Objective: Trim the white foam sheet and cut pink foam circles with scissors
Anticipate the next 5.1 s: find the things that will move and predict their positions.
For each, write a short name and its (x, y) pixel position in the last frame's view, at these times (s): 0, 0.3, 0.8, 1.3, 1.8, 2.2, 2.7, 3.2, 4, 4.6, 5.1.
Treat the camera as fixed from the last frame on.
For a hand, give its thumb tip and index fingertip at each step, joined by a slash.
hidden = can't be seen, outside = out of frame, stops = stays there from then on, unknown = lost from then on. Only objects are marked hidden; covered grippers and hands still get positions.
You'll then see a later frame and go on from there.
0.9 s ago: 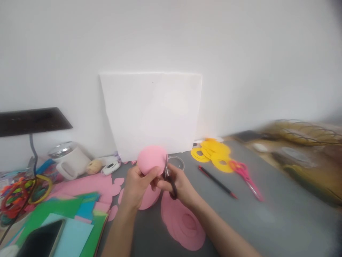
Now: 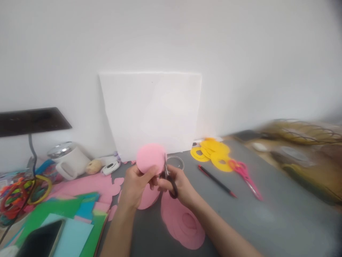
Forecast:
right hand: (156, 181)/(158, 178) (156, 180)/(158, 177) (157, 182)/(160, 174) (156, 181)/(160, 175) (157, 179)/(159, 176) (157, 181)/(160, 175) (156, 181)/(161, 175) (159, 179)/(161, 175) (155, 182)/(159, 177) (158, 180)/(161, 171) (158, 179)/(162, 172)

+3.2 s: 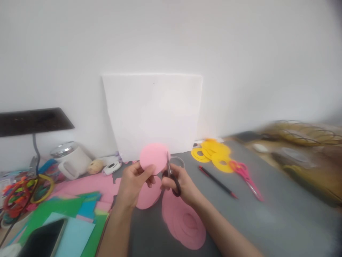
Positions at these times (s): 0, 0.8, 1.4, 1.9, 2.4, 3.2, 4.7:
left hand: (157, 166)/(154, 171) (158, 165)/(154, 172) (160, 167)/(157, 173) (157, 166)/(156, 172) (157, 164)/(155, 172) (159, 167)/(155, 175) (161, 169)/(155, 180)

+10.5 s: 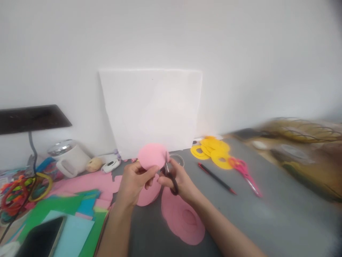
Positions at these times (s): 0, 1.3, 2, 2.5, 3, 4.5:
left hand: (160, 167)/(154, 174) (155, 164)/(151, 171) (157, 164)/(153, 171) (154, 163)/(152, 170) (154, 163)/(150, 170) (159, 163)/(155, 166)

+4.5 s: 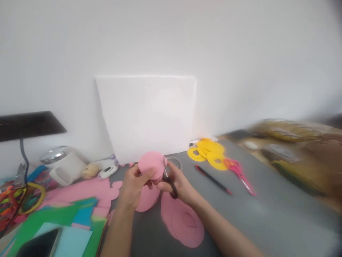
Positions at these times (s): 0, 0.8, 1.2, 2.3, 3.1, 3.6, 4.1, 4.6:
left hand: (158, 167)/(154, 170) (154, 169)/(150, 170) (153, 170)/(149, 171) (157, 172)/(154, 182) (156, 170)/(152, 180) (155, 172)/(152, 183) (154, 170)/(151, 179) (152, 169)/(151, 176)

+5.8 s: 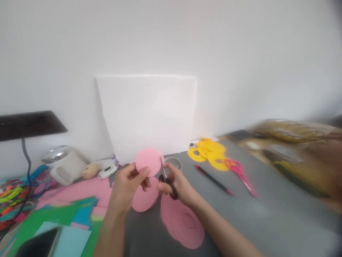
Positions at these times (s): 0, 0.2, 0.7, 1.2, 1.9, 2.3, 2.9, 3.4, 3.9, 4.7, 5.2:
left hand: (149, 168)/(148, 176) (150, 170)/(147, 178) (150, 169)/(147, 177) (149, 168)/(146, 177) (155, 170)/(152, 182) (154, 171)/(152, 182) (152, 170)/(148, 181) (155, 172)/(148, 182) (151, 170)/(146, 180) (152, 169)/(150, 174) (152, 168)/(151, 174)

